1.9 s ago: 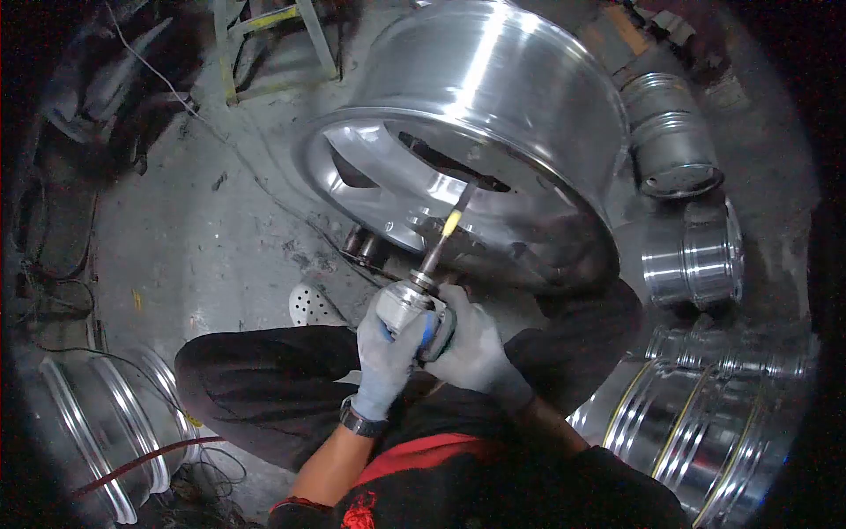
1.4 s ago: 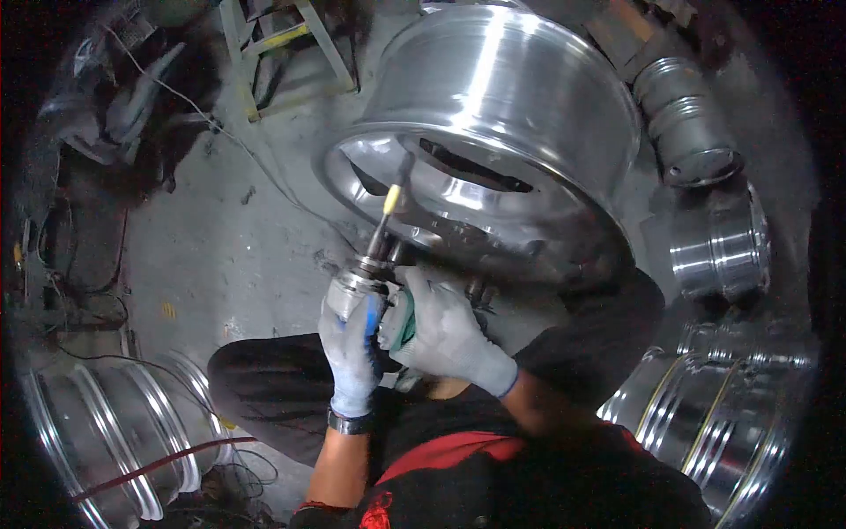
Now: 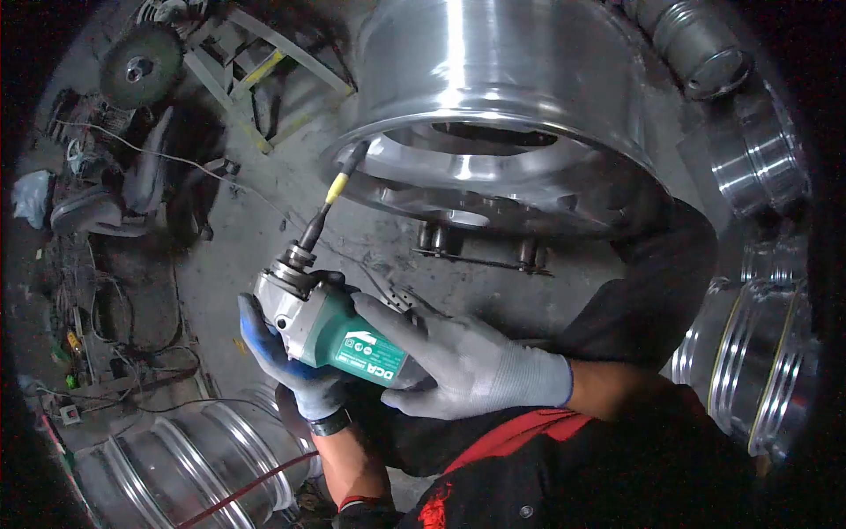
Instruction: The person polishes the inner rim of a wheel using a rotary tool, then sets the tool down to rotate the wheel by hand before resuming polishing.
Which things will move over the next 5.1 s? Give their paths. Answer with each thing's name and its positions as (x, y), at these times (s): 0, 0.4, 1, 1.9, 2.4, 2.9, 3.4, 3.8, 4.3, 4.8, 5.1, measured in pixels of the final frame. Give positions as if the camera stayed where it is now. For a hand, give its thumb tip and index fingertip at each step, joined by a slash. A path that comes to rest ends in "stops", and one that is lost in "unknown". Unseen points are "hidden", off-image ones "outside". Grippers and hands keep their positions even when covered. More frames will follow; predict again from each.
green angle grinder with polishing bit: (317, 325) (317, 323) (335, 308) (335, 305) (333, 324) (348, 318) (348, 323) (355, 318) (360, 315) (362, 315) (367, 310)
left hand: (239, 301)/(295, 262) (239, 299)/(297, 258) (251, 282)/(308, 247) (249, 281)/(304, 236) (255, 303)/(300, 253) (268, 305)/(307, 254) (271, 311)/(313, 266) (282, 310)/(326, 264) (289, 308)/(338, 263) (291, 307)/(339, 262) (290, 300)/(334, 256)
right hand: (396, 392)/(368, 287) (394, 392)/(369, 289) (401, 377)/(381, 267) (400, 374)/(377, 267) (408, 379)/(371, 279) (425, 372)/(384, 279) (426, 371)/(382, 281) (435, 362)/(386, 283) (438, 352)/(388, 275) (438, 354)/(392, 275) (439, 358)/(397, 268)

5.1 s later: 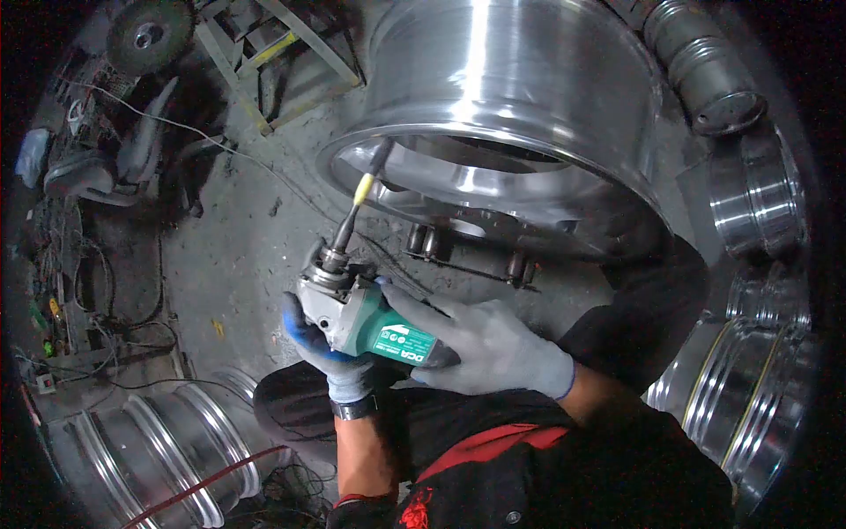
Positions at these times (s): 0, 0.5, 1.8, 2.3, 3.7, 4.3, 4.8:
green angle grinder with polishing bit: (354, 316) (346, 318) (347, 319) (350, 316) (337, 320) (341, 316) (331, 309)
right hand: (423, 371)/(391, 279) (419, 376)/(386, 280) (422, 379)/(389, 282) (414, 381)/(387, 279) (400, 374)/(369, 290) (402, 367)/(376, 287) (390, 359)/(365, 281)

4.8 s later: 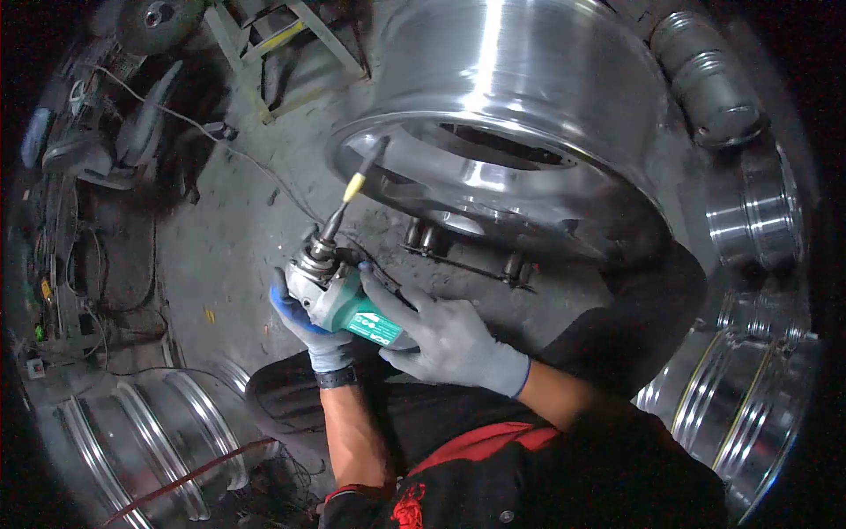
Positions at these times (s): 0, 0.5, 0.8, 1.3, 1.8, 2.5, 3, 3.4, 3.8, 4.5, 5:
green angle grinder with polishing bit: (333, 296) (410, 306) (399, 302) (341, 292) (417, 303) (414, 310) (351, 308) (346, 311) (337, 310) (340, 306) (331, 303)
left hand: (270, 270)/(314, 237) (352, 269)/(394, 242) (340, 267)/(387, 251) (279, 266)/(329, 239) (358, 263)/(404, 247) (348, 275)/(382, 259) (280, 275)/(327, 252) (276, 275)/(319, 251) (259, 271)/(309, 249) (267, 270)/(309, 245) (255, 265)/(303, 240)
right hand: (390, 349)/(370, 268) (450, 356)/(439, 289) (444, 349)/(431, 283) (404, 334)/(376, 264) (458, 354)/(449, 286) (457, 356)/(440, 280) (416, 353)/(385, 269) (413, 367)/(387, 273) (402, 365)/(375, 269) (405, 359)/(380, 267) (394, 364)/(373, 267)

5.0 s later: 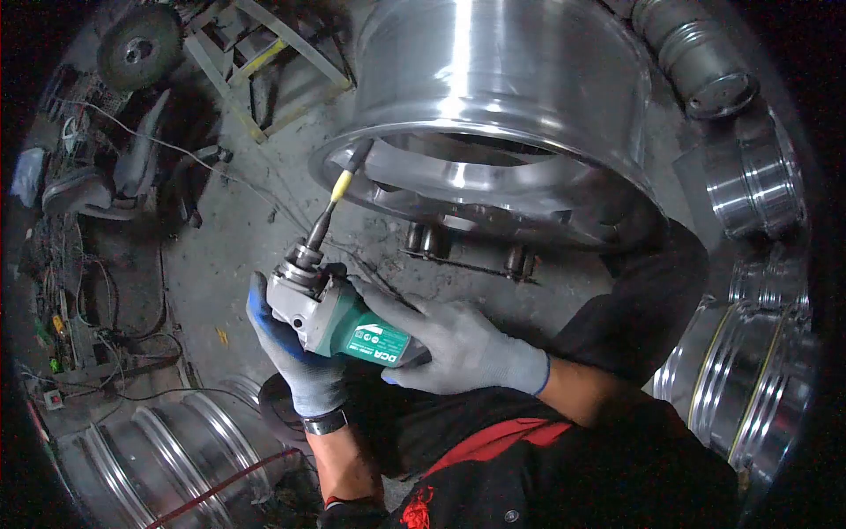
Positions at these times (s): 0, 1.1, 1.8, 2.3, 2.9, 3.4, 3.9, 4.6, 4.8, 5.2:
green angle grinder with polishing bit: (326, 315) (336, 314) (339, 313) (333, 316) (334, 321) (338, 319) (353, 310) (352, 324) (361, 322) (345, 319)
left hand: (252, 284)/(296, 256) (262, 279)/(306, 254) (269, 280)/(311, 256) (267, 283)/(307, 257) (262, 295)/(296, 265) (260, 297)/(309, 263) (307, 285)/(294, 256) (271, 301)/(323, 268) (275, 296)/(328, 264) (269, 290)/(320, 261)
right hand: (394, 369)/(361, 277) (404, 366)/(370, 274) (408, 368)/(374, 270) (406, 364)/(371, 269) (411, 359)/(367, 276) (415, 359)/(371, 277) (425, 354)/(386, 271) (427, 359)/(382, 282) (438, 359)/(392, 280) (423, 362)/(383, 276)

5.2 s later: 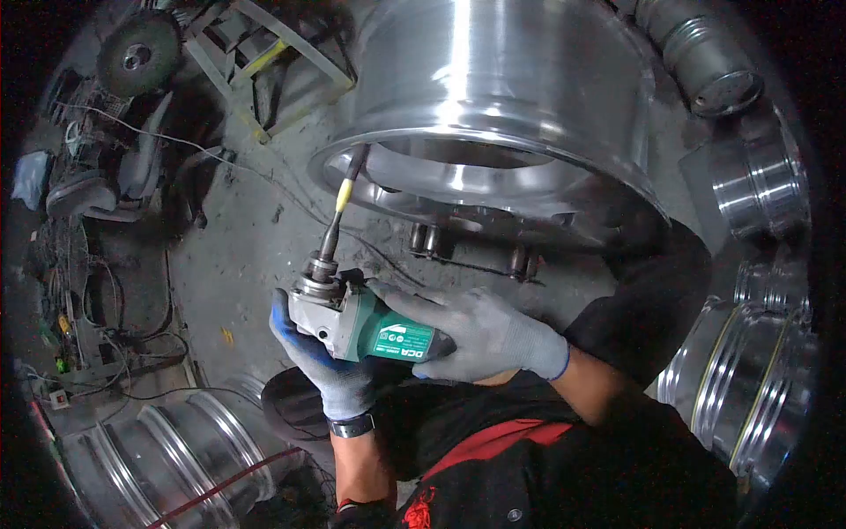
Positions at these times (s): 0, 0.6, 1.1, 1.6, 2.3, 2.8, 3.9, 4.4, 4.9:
green angle grinder with polishing bit: (348, 323) (340, 324) (340, 322) (347, 319) (357, 339) (385, 321) (364, 320) (357, 320) (354, 317)
left hand: (273, 295)/(323, 265) (267, 293)/(317, 264) (264, 292)/(312, 263) (272, 294)/(318, 264) (277, 323)/(323, 285) (372, 323)/(332, 270) (348, 306)/(337, 276) (333, 308)/(329, 281) (327, 305)/(323, 275)
right hand: (425, 364)/(384, 281) (417, 361)/(375, 281) (415, 366)/(373, 279) (418, 359)/(377, 279) (428, 361)/(379, 292) (422, 366)/(414, 281) (408, 383)/(395, 282) (405, 386)/(391, 285) (397, 384)/(384, 278)

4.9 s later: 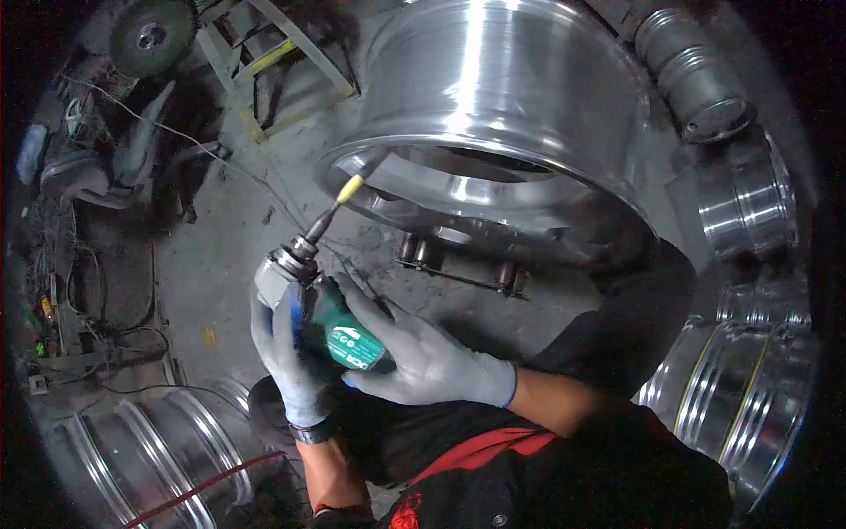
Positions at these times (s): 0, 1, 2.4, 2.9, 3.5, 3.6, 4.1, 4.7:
green angle grinder with polishing bit: (315, 304) (329, 299) (310, 302) (296, 304) (313, 301) (311, 301) (298, 304) (303, 299)
left hand: (290, 289)/(290, 262) (322, 292)/(313, 260) (297, 287)/(292, 261) (282, 283)/(278, 256) (297, 284)/(287, 259) (287, 283)/(295, 263) (272, 283)/(283, 259) (294, 288)/(282, 255)

